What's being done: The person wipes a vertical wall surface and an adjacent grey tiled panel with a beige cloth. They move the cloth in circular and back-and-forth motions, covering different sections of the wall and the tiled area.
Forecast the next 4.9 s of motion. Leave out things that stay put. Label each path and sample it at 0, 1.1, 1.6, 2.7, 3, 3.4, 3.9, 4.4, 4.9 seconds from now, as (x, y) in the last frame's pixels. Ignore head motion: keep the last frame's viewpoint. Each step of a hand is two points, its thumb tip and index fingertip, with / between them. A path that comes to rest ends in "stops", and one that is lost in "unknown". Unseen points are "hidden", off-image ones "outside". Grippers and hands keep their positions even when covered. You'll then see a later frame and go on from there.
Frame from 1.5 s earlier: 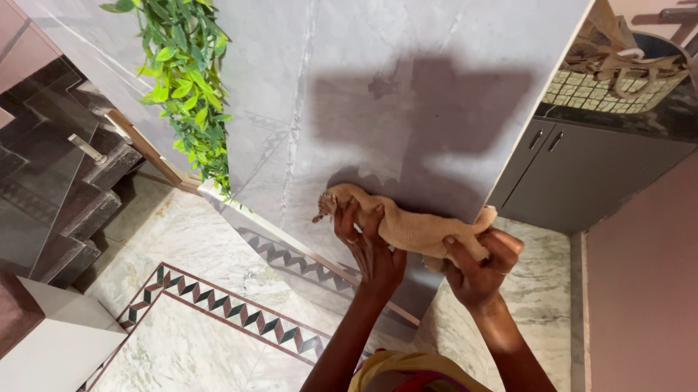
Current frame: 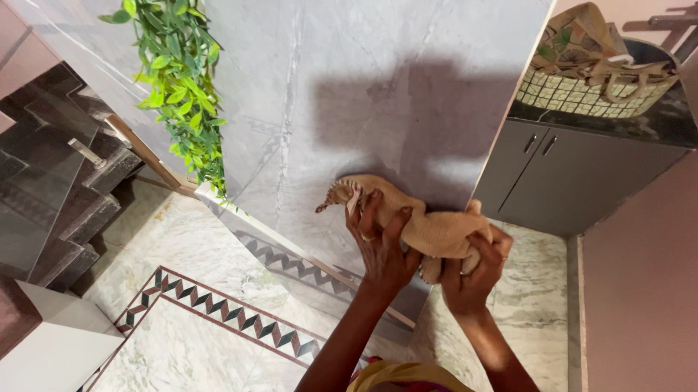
beige cloth with checkered trim: (420, 225) (341, 111) (341, 186) (421, 174) (388, 147) (364, 157) (335, 199) (375, 223) (414, 166)
left hand: (419, 227)/(405, 208) (321, 134)/(299, 94) (336, 189)/(310, 167) (386, 184)/(363, 139) (354, 157)/(319, 101) (338, 162)/(297, 113) (330, 196)/(289, 169) (368, 226)/(336, 198) (382, 178)/(366, 131)
right hand: (455, 244)/(474, 233) (373, 140)/(363, 114) (370, 207)/(359, 192) (452, 198)/(459, 183) (431, 182)/(421, 166) (404, 186)/(390, 173) (368, 229)/(357, 211) (400, 251)/(398, 234) (450, 193)/(451, 173)

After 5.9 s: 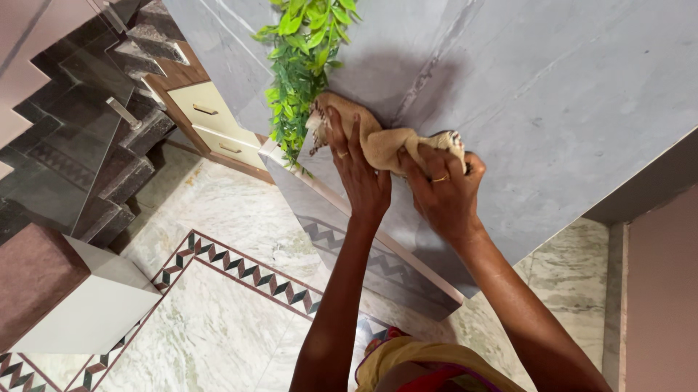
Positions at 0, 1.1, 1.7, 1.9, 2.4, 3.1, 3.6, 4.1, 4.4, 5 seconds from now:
beige cloth with checkered trim: (385, 145) (433, 213) (388, 150) (376, 150) (360, 173) (396, 220) (431, 229) (486, 196) (511, 200) (494, 231)
left hand: (389, 146)/(356, 113) (430, 220)/(399, 192) (376, 167)/(344, 134) (367, 164)/(332, 130) (369, 174)/(325, 154) (403, 218)/(369, 209) (435, 227)/(401, 217) (485, 201)/(442, 180) (505, 201)/(466, 174) (515, 247)/(491, 216)
right hand: (413, 168)/(405, 152) (454, 230)/(449, 217) (418, 174)/(411, 154) (399, 173)/(391, 152) (389, 198)/(376, 180) (418, 240)/(405, 223) (462, 251)/(449, 236) (514, 219)/(512, 210) (543, 217)/(541, 212) (527, 248)/(529, 226)

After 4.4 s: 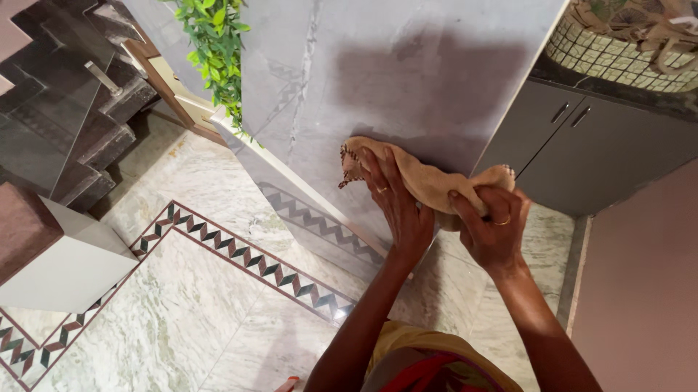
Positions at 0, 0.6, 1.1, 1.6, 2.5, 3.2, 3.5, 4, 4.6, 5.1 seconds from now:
beige cloth with checkered trim: (430, 185) (425, 217) (460, 163) (449, 159) (427, 228) (448, 148) (445, 144) (441, 164) (434, 203) (426, 225)
left hand: (427, 186)/(389, 157) (441, 233)/(418, 201) (454, 189)/(423, 152) (437, 176)/(428, 147) (425, 241)/(428, 224) (426, 157)/(418, 137) (429, 149)/(419, 122) (419, 166)/(414, 144) (413, 197)/(408, 179) (401, 223)/(400, 207)
right hand: (460, 204)/(453, 197) (458, 236)/(461, 214) (512, 163)/(520, 146) (483, 166)/(492, 155) (442, 233)/(443, 217) (472, 168)/(494, 144) (456, 157)/(497, 130) (455, 175)/(489, 152) (448, 211)/(475, 194) (441, 234)/(461, 218)

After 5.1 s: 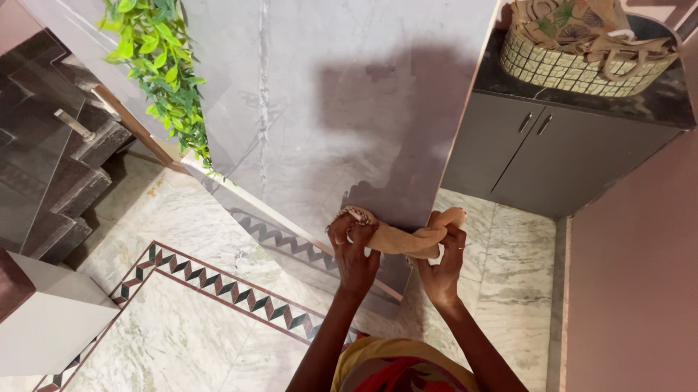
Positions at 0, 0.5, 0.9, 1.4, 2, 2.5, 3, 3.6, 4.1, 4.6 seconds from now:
beige cloth with checkered trim: (400, 240) (404, 226) (400, 190) (389, 140) (390, 126) (366, 112) (362, 159) (369, 207) (366, 184) (365, 125)
left hand: (377, 240)/(373, 224) (368, 228)/(361, 210) (346, 181)/(332, 163) (317, 146)/(294, 122) (370, 161)/(341, 121) (321, 141)/(322, 109) (338, 192)/(341, 167) (358, 225)/(336, 209) (350, 192)/(315, 171) (357, 129)/(294, 90)
right hand: (417, 247)/(434, 230) (426, 239)/(435, 228) (432, 225)/(435, 201) (421, 161)/(414, 147) (392, 155)/(385, 118) (386, 130)/(372, 114) (371, 185)/(363, 163) (395, 226)/(376, 211) (386, 210)/(371, 196) (390, 158)/(386, 150)

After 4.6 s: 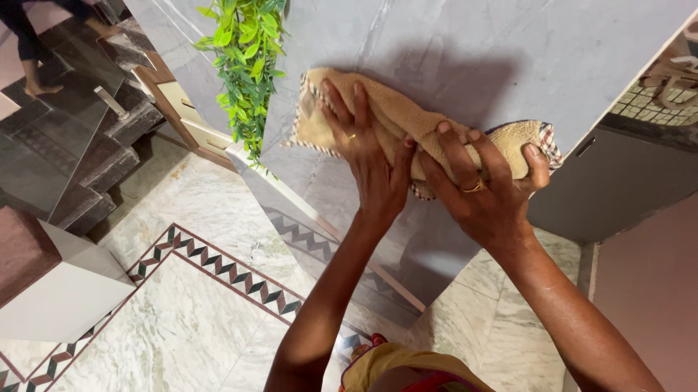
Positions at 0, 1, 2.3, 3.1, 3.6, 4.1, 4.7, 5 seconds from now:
beige cloth with checkered trim: (417, 131) (372, 167) (415, 228) (409, 140) (349, 108) (327, 133) (328, 181) (346, 204)
left hand: (411, 133)/(353, 91) (358, 172)/(334, 140) (408, 238)/(399, 210) (383, 139)/(372, 96) (334, 121)/(306, 74) (323, 143)/(292, 113) (335, 180)/(299, 167) (354, 203)/(317, 191)
right hand: (436, 165)/(433, 157) (391, 200)/(379, 187) (439, 256)/(425, 249) (429, 171)/(417, 162) (368, 141)/(359, 128) (342, 166)/(333, 153) (346, 204)/(335, 194) (366, 226)/(351, 216)

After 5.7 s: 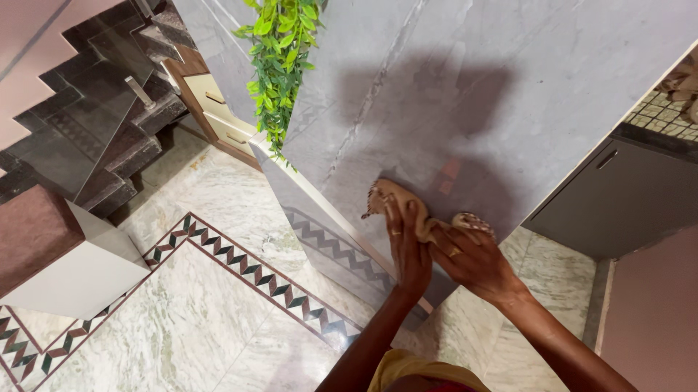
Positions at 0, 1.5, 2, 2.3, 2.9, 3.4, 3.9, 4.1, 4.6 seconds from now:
beige cloth with checkered trim: (425, 223) (509, 142) (540, 183) (528, 172) (411, 116) (379, 131) (365, 151) (353, 160) (376, 202)
left hand: (419, 229)/(412, 200) (501, 128)/(520, 91) (518, 192)/(555, 176) (503, 170)/(537, 150) (376, 109)/(385, 59) (351, 133)/(346, 85) (346, 159)/(335, 121) (343, 165)/(325, 137) (372, 203)/(348, 184)
right hand: (444, 252)/(432, 241) (507, 184)/(512, 184) (510, 222)/(515, 220) (495, 211)/(510, 210) (420, 153)/(421, 142) (399, 161)/(388, 152) (376, 174)/(370, 166) (365, 182)/(359, 172) (392, 225)/(383, 214)

